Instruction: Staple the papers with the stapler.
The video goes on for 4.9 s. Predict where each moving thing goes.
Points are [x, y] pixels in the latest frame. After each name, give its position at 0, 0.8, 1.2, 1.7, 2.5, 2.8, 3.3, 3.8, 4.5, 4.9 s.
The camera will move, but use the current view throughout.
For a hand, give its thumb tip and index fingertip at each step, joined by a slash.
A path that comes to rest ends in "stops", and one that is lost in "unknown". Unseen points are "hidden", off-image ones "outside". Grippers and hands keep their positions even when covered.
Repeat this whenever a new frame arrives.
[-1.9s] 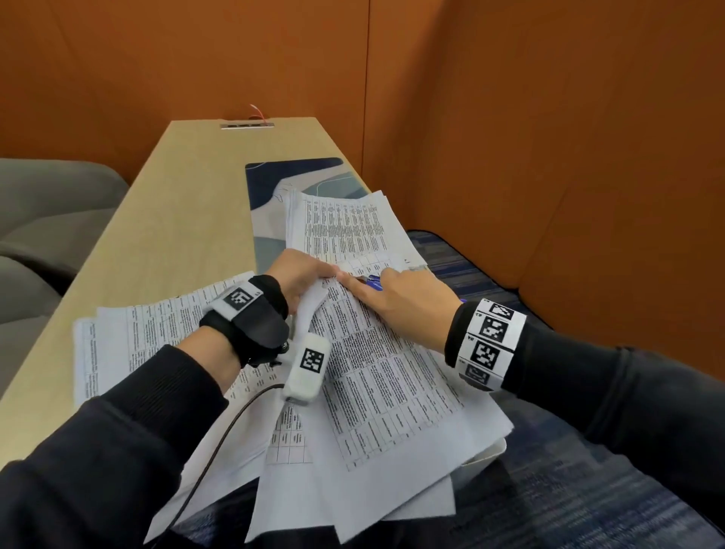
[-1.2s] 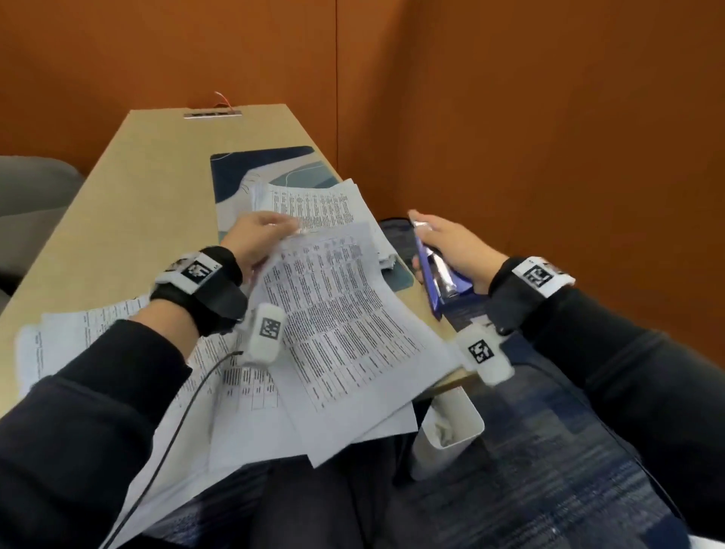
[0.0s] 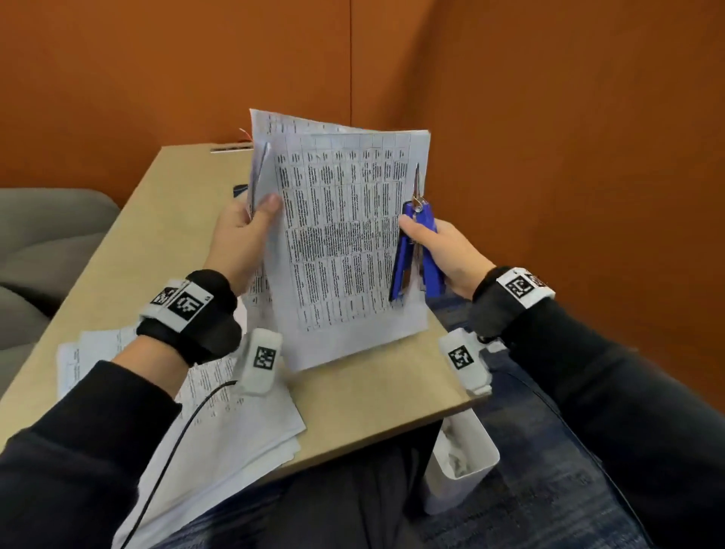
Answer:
blue stapler: [416, 247] [400, 227] [400, 222] [397, 221] [400, 231] [406, 243] [415, 229] [408, 239] [391, 174] [376, 171]
set of printed papers: [340, 243] [343, 237] [330, 228] [328, 209] [325, 201] [336, 231] [338, 234] [341, 237] [384, 357] [385, 366]
left hand: [280, 196]/[286, 194] [315, 220]/[280, 144] [245, 131]/[245, 110] [229, 129]/[236, 126] [241, 145]/[255, 148] [265, 170]/[245, 126] [261, 145]/[275, 176] [293, 192]/[299, 193] [361, 255]/[352, 286] [365, 255]/[368, 275]
right hand: [400, 220]/[400, 240] [382, 204]/[381, 201] [385, 201]/[381, 201] [383, 204]/[382, 208] [384, 212]/[381, 216] [386, 221]/[385, 214] [397, 206]/[390, 197] [389, 218]/[383, 222] [372, 136]/[384, 167] [358, 134]/[370, 168]

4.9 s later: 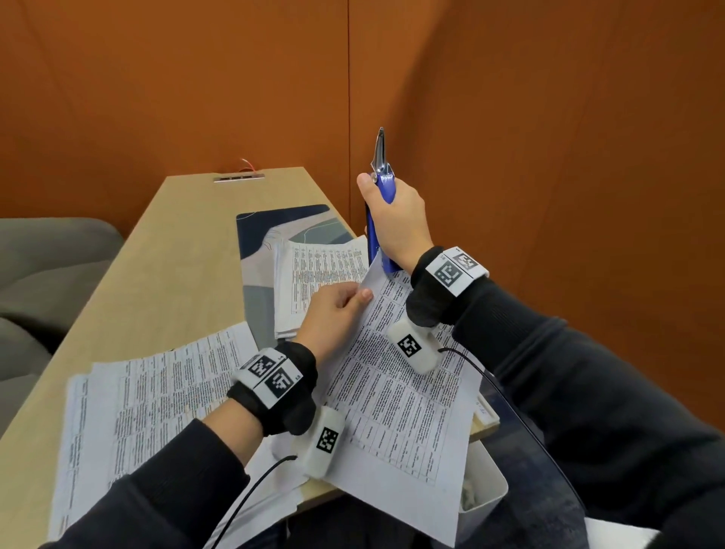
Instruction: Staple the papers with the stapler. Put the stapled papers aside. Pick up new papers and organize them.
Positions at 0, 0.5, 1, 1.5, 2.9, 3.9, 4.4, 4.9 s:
blue stapler: [381, 206] [361, 217] [396, 210] [390, 230] [235, 399] [228, 396] [233, 416] [231, 401]
set of printed papers: [391, 396] [383, 404] [374, 374] [331, 288] stops
set of printed papers: [170, 402] [170, 402] [170, 402] [170, 402] [47, 501] outside [33, 480] [42, 476]
left hand: [370, 285]/[374, 305] [379, 272]/[369, 284] [348, 311]/[347, 297] [267, 251]/[262, 253] [127, 395]/[139, 371] [83, 317]/[83, 306] [149, 371]/[163, 351] [136, 399]/[155, 375]
right hand: [363, 172]/[375, 203] [342, 202]/[357, 230] [379, 186]/[381, 214] [384, 199]/[384, 219] [178, 404]/[185, 385] [178, 365]/[169, 334] [168, 386]/[153, 358] [174, 389]/[163, 356]

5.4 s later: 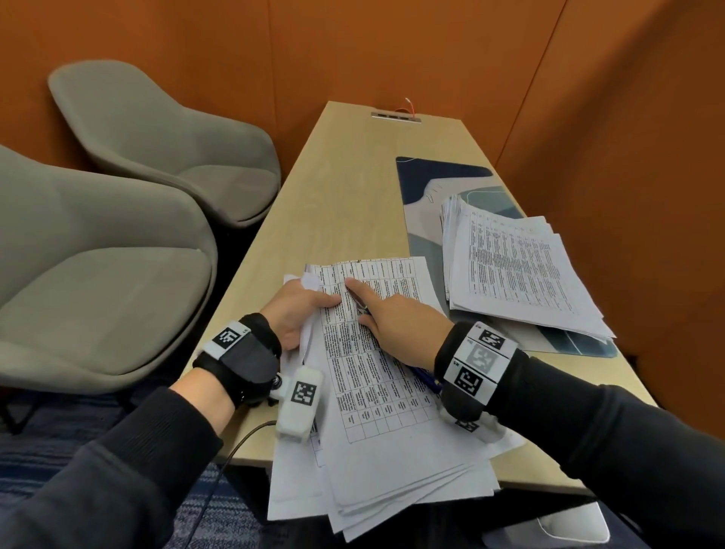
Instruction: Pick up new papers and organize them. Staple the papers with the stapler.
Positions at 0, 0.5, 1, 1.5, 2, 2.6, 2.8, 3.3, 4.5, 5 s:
blue stapler: [415, 364] [450, 335] [605, 262] outside [721, 398] [714, 240] [690, 287] [710, 210] [532, 177] [490, 3]
set of printed papers: [385, 374] [388, 358] [478, 303] [516, 345] [527, 327] [611, 223] [591, 266] [630, 193] [419, 217] [423, 224]
left hand: [339, 303]/[347, 291] [356, 255]/[356, 263] [446, 206]/[442, 214] [489, 269]/[483, 267] [489, 266]/[488, 257] [589, 149]/[603, 149] [555, 198]/[581, 136] [543, 93]/[579, 1] [333, 124]/[332, 159] [430, 111]/[414, 57]
right hand: [357, 311]/[347, 275] [377, 283]/[357, 251] [613, 193]/[599, 167] [711, 439]/[698, 445] [699, 390]/[689, 397] [723, 202]/[665, 211] [690, 251]/[649, 242] outside/[692, 173] [521, 126]/[530, 137] outside

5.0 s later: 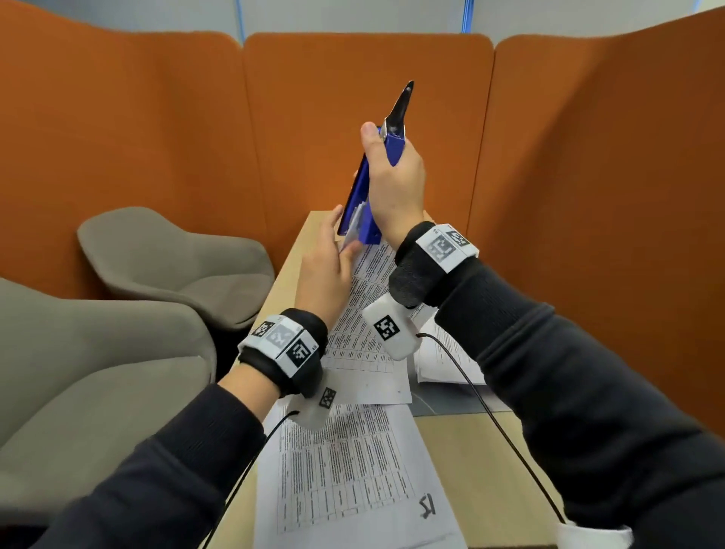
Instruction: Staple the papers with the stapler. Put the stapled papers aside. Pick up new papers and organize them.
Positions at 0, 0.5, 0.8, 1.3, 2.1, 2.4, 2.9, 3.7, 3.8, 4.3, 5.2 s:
blue stapler: [374, 175] [380, 184] [380, 176] [424, 167] [512, 247] [387, 338] [346, 413] [350, 405] [367, 394] [386, 367] [369, 435]
set of printed papers: [360, 317] [369, 326] [373, 320] [369, 324] [460, 326] stops
set of printed papers with handwritten number: [346, 470] [346, 470] [346, 470] [346, 470] [346, 470] [346, 470] [348, 498] [334, 511] [332, 502] [334, 496] [341, 492]
left hand: [354, 237]/[338, 205] [399, 246]/[379, 230] [392, 235]/[374, 248] [404, 250]/[397, 233] [404, 293]/[402, 294] [299, 340]/[284, 341] [289, 391]/[302, 387] [277, 401]/[284, 376] [277, 400]/[283, 374] [301, 413]/[309, 400] [293, 408]/[281, 371]
right hand: [365, 127]/[367, 159] [363, 140]/[382, 174] [354, 187]/[378, 210] [392, 172]/[401, 195] [495, 240]/[497, 246] [376, 334]/[379, 338] [321, 411]/[304, 379] [327, 393]/[317, 382] [346, 380]/[342, 384] [381, 350]/[366, 347] [335, 421]/[321, 401]

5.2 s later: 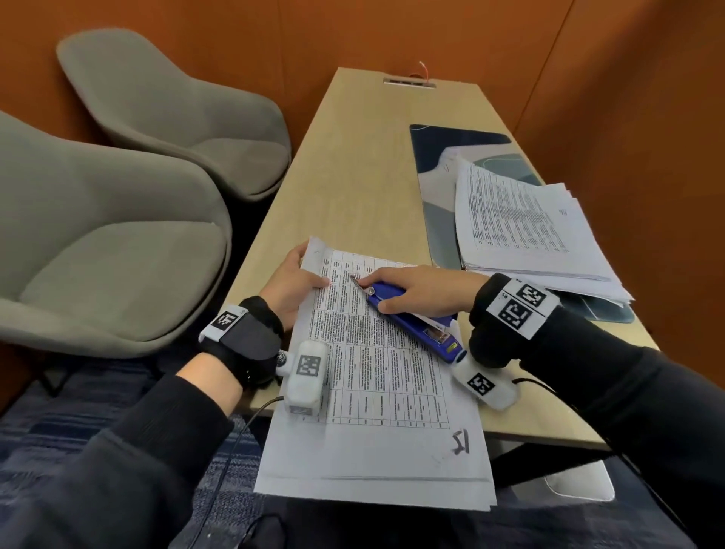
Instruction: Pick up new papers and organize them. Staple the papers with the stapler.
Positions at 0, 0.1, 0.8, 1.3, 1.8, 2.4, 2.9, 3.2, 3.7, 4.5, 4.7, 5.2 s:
blue stapler: [410, 320] [410, 322] [399, 322] [396, 301] [426, 307] [429, 307] [414, 286] [382, 267] [440, 298] outside outside outside
set of printed papers with handwritten number: [374, 368] [374, 369] [374, 365] [384, 366] [387, 359] [387, 358] [390, 359] [388, 364] [392, 368] [603, 233] [630, 223] [672, 224]
left hand: [326, 284]/[313, 245] [324, 285]/[325, 258] [332, 275]/[345, 277] [333, 284]/[340, 274] [328, 280]/[329, 239] [367, 321]/[359, 250] [364, 324]/[356, 251] [366, 324]/[356, 253] [325, 295]/[300, 293] [462, 173]/[471, 134] [497, 171]/[505, 135] [538, 167]/[541, 136]
right hand: [376, 302]/[360, 280] [375, 302]/[361, 281] [365, 298]/[348, 268] [355, 280]/[338, 269] [387, 285]/[368, 264] [388, 286]/[373, 268] [382, 278]/[376, 278] [393, 287]/[366, 252] [410, 262]/[405, 252] [699, 336]/[701, 314] [709, 421]/[702, 400] [698, 403]/[709, 395]

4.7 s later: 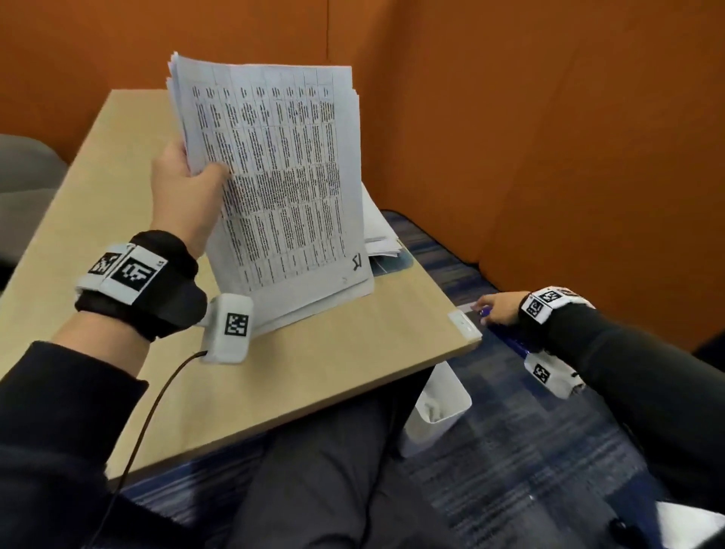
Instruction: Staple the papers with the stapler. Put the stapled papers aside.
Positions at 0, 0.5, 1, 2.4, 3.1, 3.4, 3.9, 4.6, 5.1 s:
blue stapler: [502, 331] [494, 312] [383, 296] [384, 307] [384, 307] [384, 307] [376, 306] [364, 125] [326, 122]
set of printed papers with handwritten number: [278, 192] [310, 187] [297, 157] [232, 164] [235, 195] [234, 202] [240, 312] [300, 320] [323, 331]
left hand: [219, 170]/[218, 135] [262, 158]/[258, 130] [226, 111]/[229, 85] [86, 110]/[118, 142] [101, 128]/[97, 63] [80, 116]/[99, 109] [187, 212]/[189, 228] [265, 212]/[278, 232] [313, 203]/[286, 161]
right hand: [481, 318]/[478, 304] [473, 308]/[481, 299] [363, 317]/[370, 305] [285, 163]/[287, 141] [324, 104]/[308, 57] [294, 146]/[293, 125] [398, 318]/[402, 295] [339, 126]/[346, 144] [308, 110]/[322, 155]

